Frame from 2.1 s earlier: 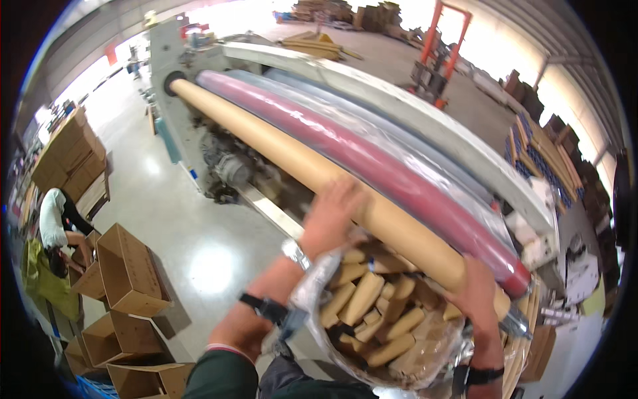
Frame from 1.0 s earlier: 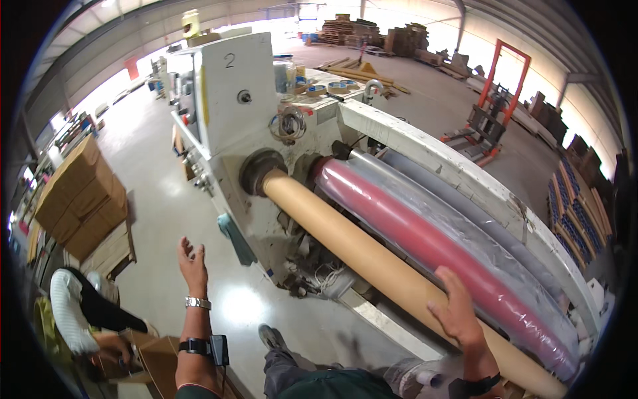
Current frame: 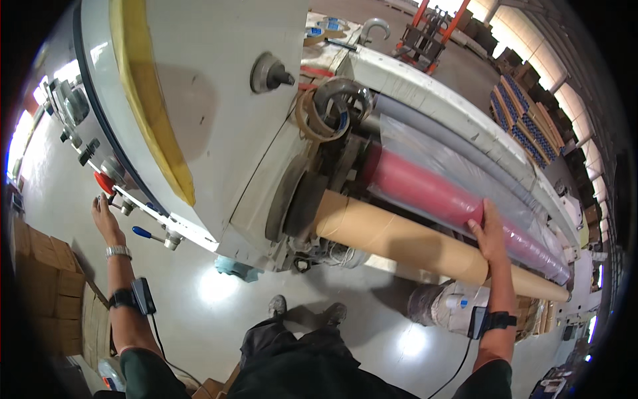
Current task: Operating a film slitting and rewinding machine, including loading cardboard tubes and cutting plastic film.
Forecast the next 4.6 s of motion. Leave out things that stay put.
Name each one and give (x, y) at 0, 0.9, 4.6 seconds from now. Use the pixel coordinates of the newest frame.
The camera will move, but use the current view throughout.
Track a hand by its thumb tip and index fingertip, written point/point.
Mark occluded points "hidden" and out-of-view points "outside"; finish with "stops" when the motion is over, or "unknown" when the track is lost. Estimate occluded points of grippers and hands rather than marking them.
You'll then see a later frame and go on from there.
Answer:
left hand: (105, 194)/(102, 195) (109, 213)/(99, 195) unknown
right hand: (473, 224)/(489, 202) (476, 218)/(490, 199) (365, 332)/(372, 318)

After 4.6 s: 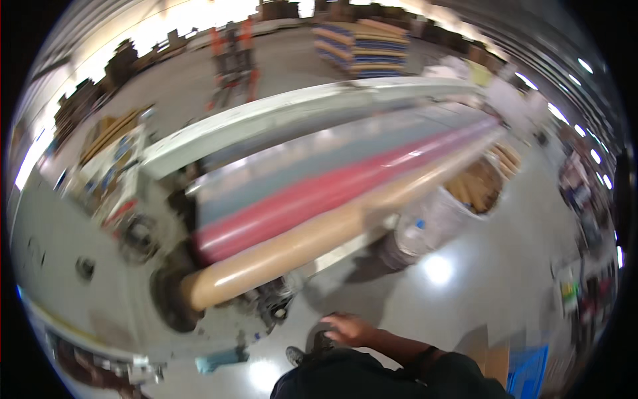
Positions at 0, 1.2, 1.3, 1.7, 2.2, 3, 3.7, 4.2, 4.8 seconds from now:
right hand: (328, 335)/(324, 320) (322, 346)/(320, 333) (323, 346)/(321, 333) (326, 341)/(325, 328) (331, 341)/(329, 330) (364, 344)/(365, 347) stops

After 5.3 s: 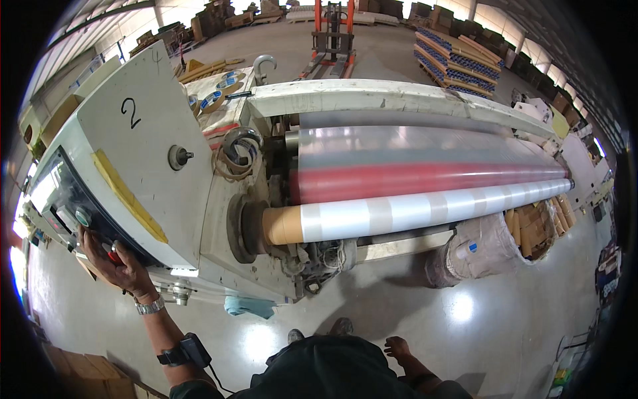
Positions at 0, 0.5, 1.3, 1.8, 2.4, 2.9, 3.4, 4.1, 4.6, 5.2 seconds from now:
right hand: (387, 339)/(386, 341) (388, 349)/(387, 350) (375, 385)/(373, 386) (381, 368)/(378, 368) (382, 359)/(380, 360) (382, 349)/(381, 350) (395, 333)/(394, 336) (389, 329)/(388, 332) (393, 330)/(391, 332) (394, 330)/(392, 332)

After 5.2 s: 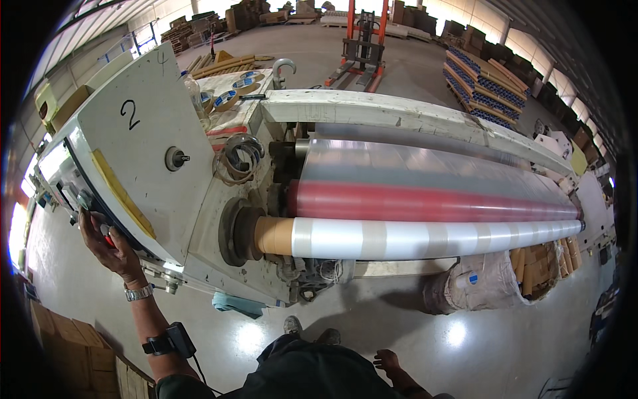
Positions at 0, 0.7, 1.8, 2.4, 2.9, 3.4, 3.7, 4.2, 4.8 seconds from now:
right hand: (378, 351)/(377, 352) (375, 351)/(373, 353) (371, 351)/(369, 355) (373, 351)/(372, 352) (364, 359)/(367, 350) (366, 355)/(367, 352) (376, 354)/(375, 355) (360, 365)/(363, 361) (364, 361)/(362, 364)

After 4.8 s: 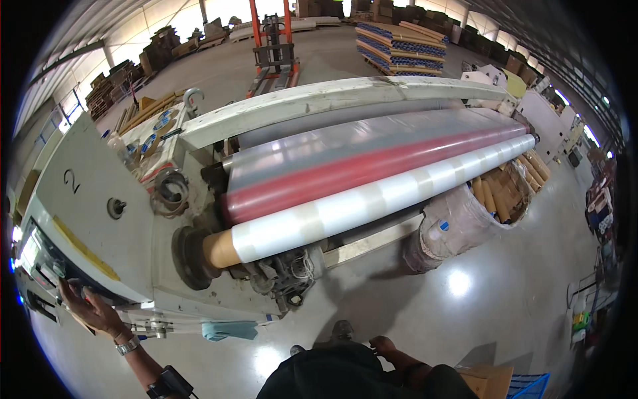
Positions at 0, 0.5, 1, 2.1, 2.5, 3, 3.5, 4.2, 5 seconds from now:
left hand: (82, 288)/(62, 281) (80, 290)/(61, 283) (84, 293)/(61, 284) (85, 287)/(61, 281) (92, 279)/(63, 280) (91, 284)/(61, 282) (122, 353)/(109, 344) (132, 339)/(125, 330) (131, 332)/(132, 333)
right hand: (369, 340)/(369, 343) (391, 321)/(390, 324) (386, 324)/(386, 325) (377, 344)/(377, 345) (372, 369)/(373, 368) (378, 353)/(379, 354) (286, 353)/(287, 344) (151, 350)/(143, 335) (146, 339)/(150, 339)

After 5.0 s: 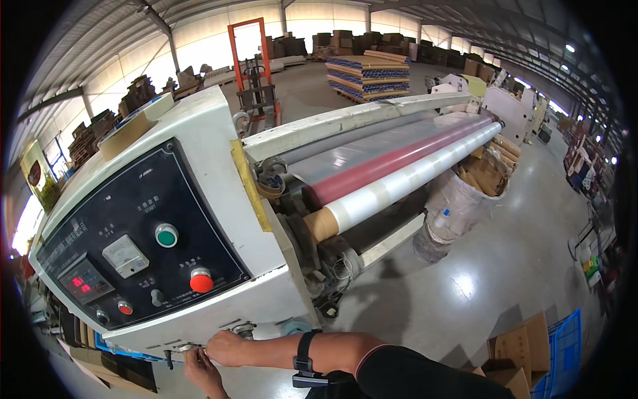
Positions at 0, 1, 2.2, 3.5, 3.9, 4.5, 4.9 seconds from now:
long cardboard tube for winding film: (411, 178) (411, 178) (411, 178) (430, 162) (435, 162) (432, 160) (411, 177)
thin knife: hidden hidden hidden (398, 102) (398, 102) (400, 102) (395, 137)
left hand: (200, 351)/(200, 353) (201, 353)/(199, 352) (205, 349)/(203, 350) (384, 230)/(378, 193) (394, 206)/(385, 177) (397, 202)/(381, 179) (359, 193)/(348, 183)
right hand: (219, 355)/(222, 354) (219, 354)/(221, 352) (219, 354)/(223, 353) (437, 253)/(430, 246) (459, 162)/(457, 154) (391, 108)/(393, 113) (389, 146)/(386, 148)

